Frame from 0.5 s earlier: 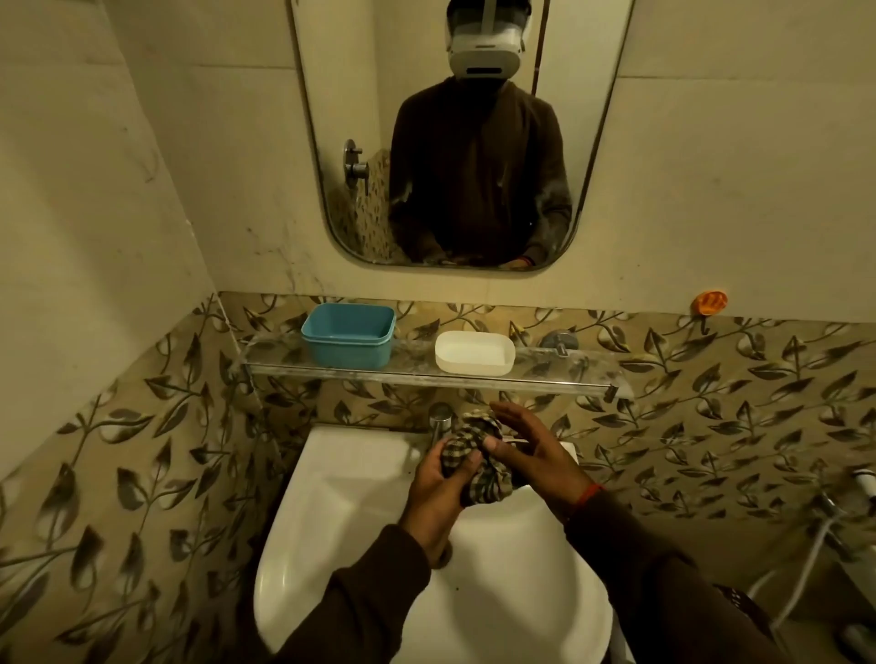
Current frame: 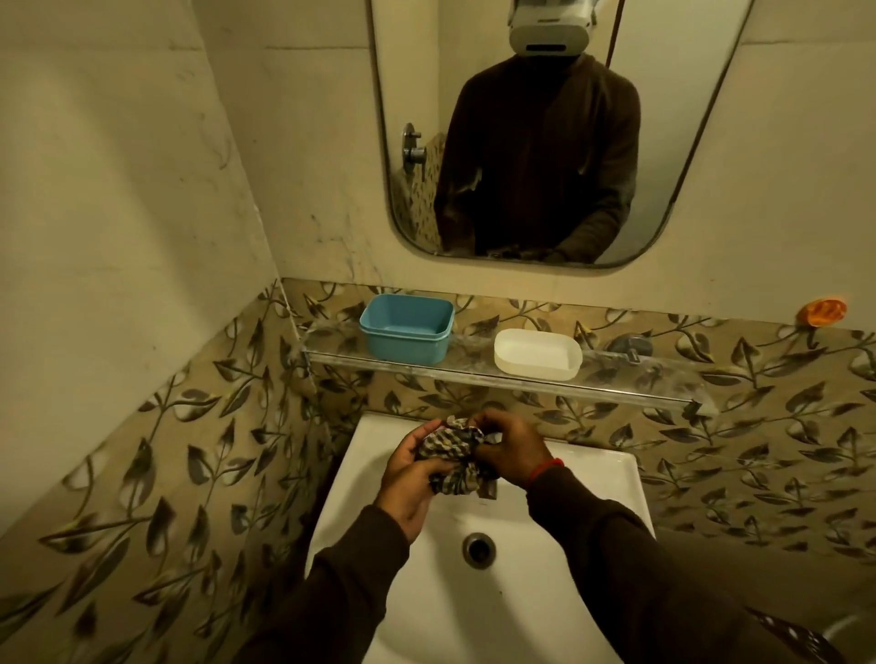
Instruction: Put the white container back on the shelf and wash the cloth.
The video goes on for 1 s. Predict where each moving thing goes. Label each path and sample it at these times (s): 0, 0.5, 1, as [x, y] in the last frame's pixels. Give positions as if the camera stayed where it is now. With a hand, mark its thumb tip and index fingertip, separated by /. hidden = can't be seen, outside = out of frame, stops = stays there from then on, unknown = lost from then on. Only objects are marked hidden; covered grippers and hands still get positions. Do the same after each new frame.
black and white checkered cloth: [458, 456] [398, 428] [402, 430]
left hand: [450, 472]/[446, 427] [384, 433]/[369, 418] [395, 442]/[391, 420]
right hand: [469, 450]/[465, 430] [406, 429]/[411, 417] [406, 441]/[407, 434]

